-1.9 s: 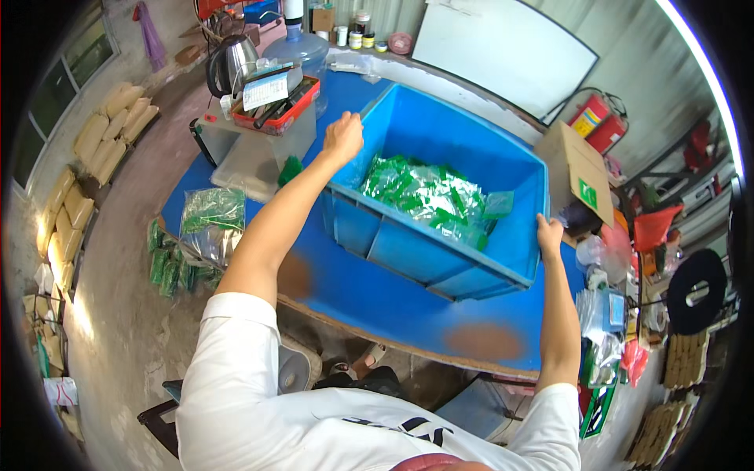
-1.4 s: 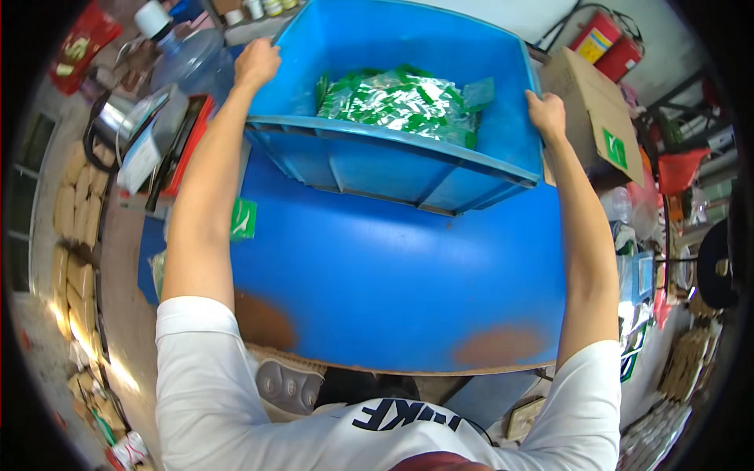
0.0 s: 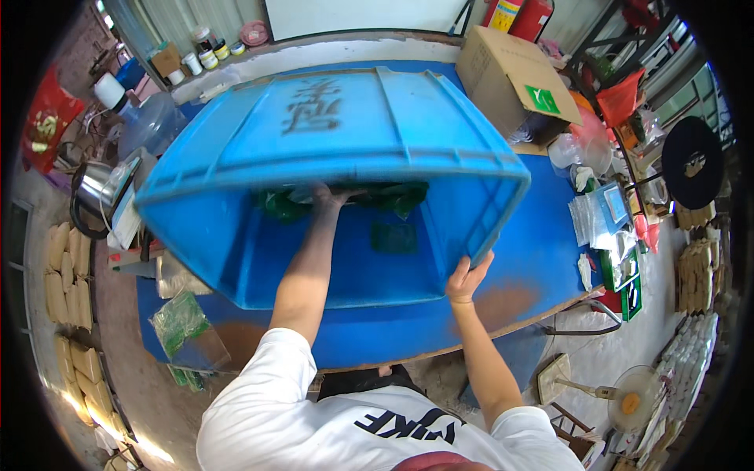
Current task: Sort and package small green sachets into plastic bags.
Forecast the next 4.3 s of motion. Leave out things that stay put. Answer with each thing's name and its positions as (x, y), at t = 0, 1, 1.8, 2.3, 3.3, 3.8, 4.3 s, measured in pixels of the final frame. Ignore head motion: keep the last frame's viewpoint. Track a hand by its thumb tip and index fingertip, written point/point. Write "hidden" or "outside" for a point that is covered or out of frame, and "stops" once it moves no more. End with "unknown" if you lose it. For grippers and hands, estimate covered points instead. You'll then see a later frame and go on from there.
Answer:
large blue plastic crate: (342, 188) (293, 203) (325, 186) stops
heap of green sachets: (342, 200) hidden (327, 259) (315, 241) (324, 280) (329, 263) (321, 267)
left hand: (302, 162)/(335, 161) (289, 231)/(308, 217) (325, 250)/(341, 233) (278, 263)/(313, 234) (352, 322)/(307, 295) (344, 315)/(301, 288) (290, 315)/(249, 310)
right hand: (464, 254)/(483, 241) (422, 228)/(424, 212) (333, 207)/(343, 194) (360, 192)/(360, 172) (332, 246)/(348, 219) (389, 340)/(411, 325) (354, 328)/(344, 319)

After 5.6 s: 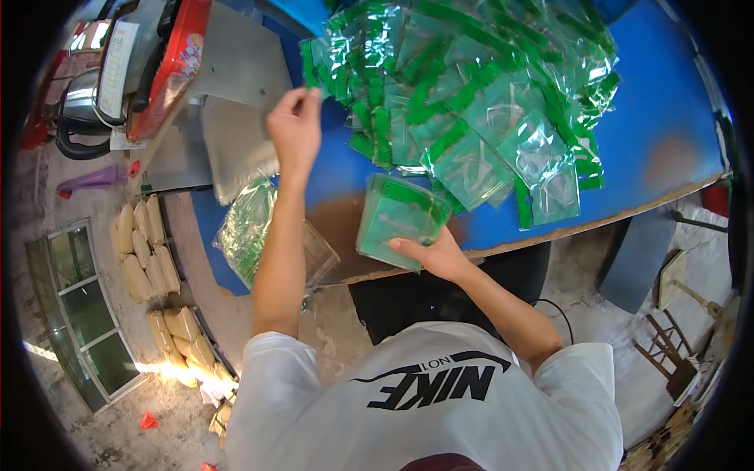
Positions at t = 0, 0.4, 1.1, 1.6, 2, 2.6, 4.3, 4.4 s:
stack of green sachets: (401, 220) (446, 282) (407, 246) (360, 220) (371, 210) (376, 182) (372, 265) (374, 267)
clear plastic bag of sachets: (259, 235) (259, 235) (251, 221) (258, 252) stops
single green and clear sachet: (324, 65) (329, 202) hidden hidden hidden hidden hidden hidden
left hand: (314, 89)/(301, 85) (291, 208)/(298, 203) (264, 203)/(239, 197) (381, 234)/(350, 185) (364, 248)/(345, 245) (384, 287)/(375, 292) (369, 263)/(383, 259) (369, 265)/(385, 262)
right hand: (393, 243)/(391, 212) (433, 303)/(429, 254) (408, 271)/(424, 195) (378, 248)/(375, 210) (385, 233)/(390, 196) (386, 212)/(405, 179) (421, 312)/(425, 294) (419, 314)/(424, 297)

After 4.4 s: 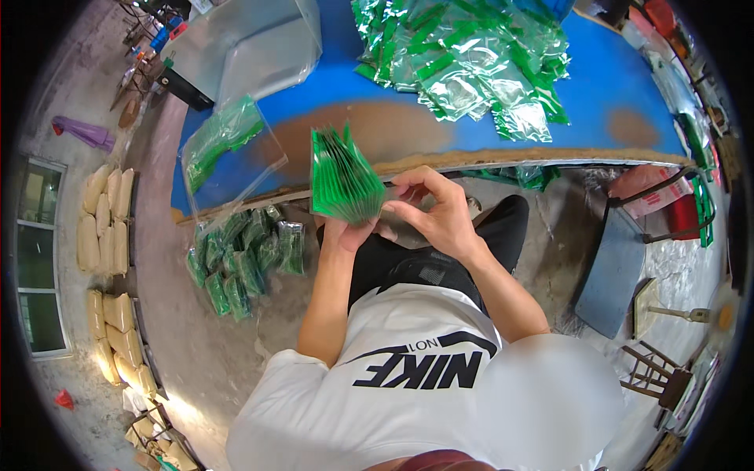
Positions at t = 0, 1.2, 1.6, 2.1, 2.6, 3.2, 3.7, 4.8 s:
stack of green sachets: (345, 179) (350, 185) (354, 184) (356, 184) (360, 175) (357, 176) (371, 179) (331, 190)
left hand: (341, 177)/(358, 175) (344, 180)/(371, 174) (347, 179)/(368, 172) (347, 183)/(365, 172) (336, 176)/(367, 163) (355, 199)/(359, 183) (365, 203)/(369, 186) (327, 218)/(330, 199)
right hand: (392, 205)/(399, 181) (388, 211)/(393, 199) (390, 219)/(383, 207) (376, 213)/(382, 199) (362, 218)/(380, 183) (445, 124)/(456, 102) (450, 134)/(466, 108) (381, 163)/(372, 152)

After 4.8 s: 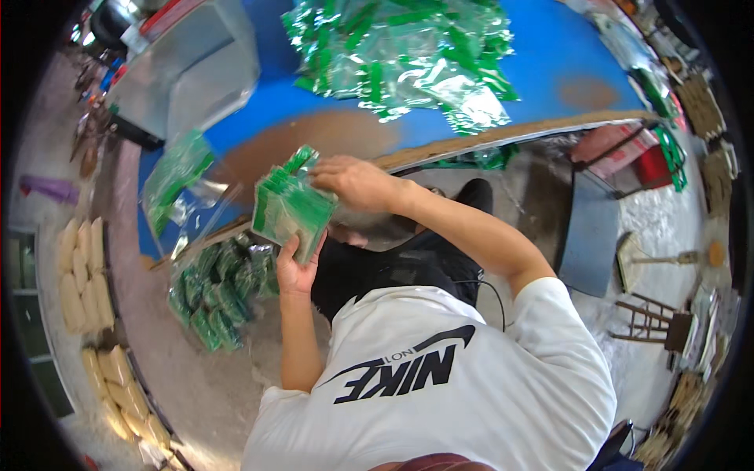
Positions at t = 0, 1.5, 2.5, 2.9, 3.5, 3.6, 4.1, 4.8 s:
stack of green sachets: (293, 210) (341, 194) (325, 193) (323, 202) (326, 194) (324, 199) (310, 201) (299, 225)
left hand: (294, 239)/(295, 218) (327, 228)/(342, 205) (318, 227)/(331, 202) (312, 243)/(324, 214) (313, 233)/(326, 200) (309, 238)/(320, 206) (300, 238)/(307, 211) (296, 259)/(301, 230)
right hand: (338, 174)/(327, 165) (408, 154)/(403, 141) (379, 179)/(370, 159) (400, 150)/(402, 117) (379, 176)/(378, 166) (385, 172)/(386, 143) (367, 150)/(370, 134) (346, 162)/(343, 144)

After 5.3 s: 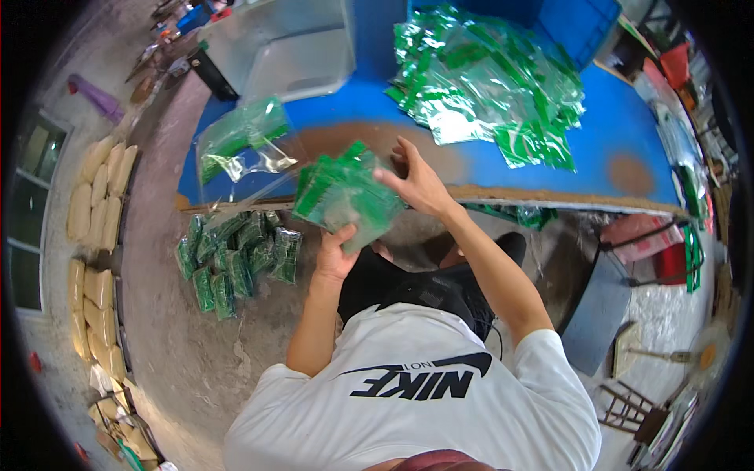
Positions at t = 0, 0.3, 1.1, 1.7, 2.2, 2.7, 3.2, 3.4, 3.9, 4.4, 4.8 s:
stack of green sachets: (349, 194) (375, 132) (371, 135) (370, 138) (371, 169) (392, 206) (382, 174) (409, 134) (405, 148) (374, 171) (337, 130)
clear plastic bag of sachets: (246, 147) (246, 147) (246, 147) (246, 147) (246, 147) (246, 147) (246, 147) (246, 147) (252, 148) (272, 150) (297, 159)
left hand: (353, 226)/(347, 199) (383, 180)/(360, 125) (380, 161)/(356, 112) (380, 171)/(350, 113) (376, 201)/(373, 159) (361, 216)/(352, 159) (329, 194)/(300, 152) (250, 189)/(242, 161) (242, 185)/(239, 182) (287, 156)/(284, 163) (346, 135)/(338, 138)
right hand: (377, 179)/(399, 139) (392, 190)/(412, 99) (380, 175)/(397, 115) (379, 174)/(391, 122) (415, 164)/(406, 167) (406, 208)/(404, 182) (390, 184)/(415, 132) (408, 158)/(452, 115) (411, 158)/(455, 120) (386, 163)/(383, 153) (342, 125)/(343, 127)

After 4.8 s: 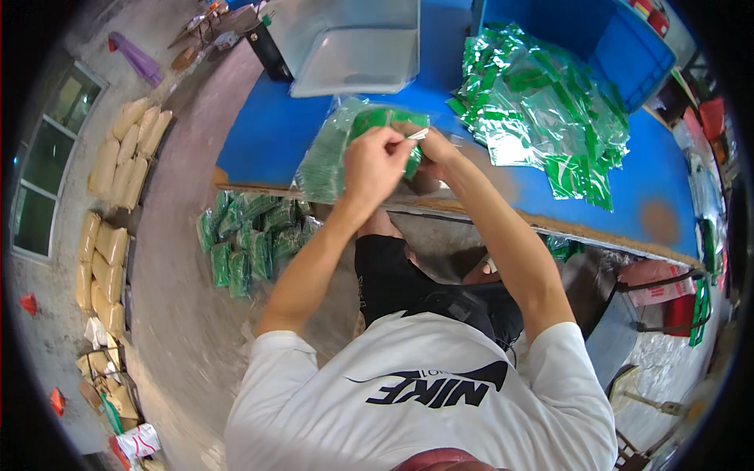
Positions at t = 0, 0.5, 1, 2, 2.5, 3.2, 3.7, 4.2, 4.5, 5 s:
stack of green sachets: (389, 132) (364, 132) (367, 130) (367, 126) (376, 126) (382, 127) (382, 126) (377, 124) stops
clear plastic bag of sachets: (348, 155) (365, 160) (373, 156) (375, 161) (383, 159) (386, 161) (382, 160) stops
left hand: (404, 140)/(395, 141) (309, 123)/(315, 116) (322, 122)/(326, 110) (343, 138)/(328, 119) (343, 133)/(331, 118) (354, 156)/(338, 122) (358, 135)/(337, 106) (364, 141)/(354, 101) (359, 150)/(351, 105) (351, 170)/(336, 126)
right hand: (396, 128)/(394, 130) (367, 126)/(392, 138) (388, 134)/(408, 128) (388, 128)/(393, 143) (395, 138)/(404, 132) (427, 154)/(419, 155) (425, 143)/(424, 129) (401, 156)/(401, 131) (415, 143)/(415, 137) (417, 164)/(411, 149)

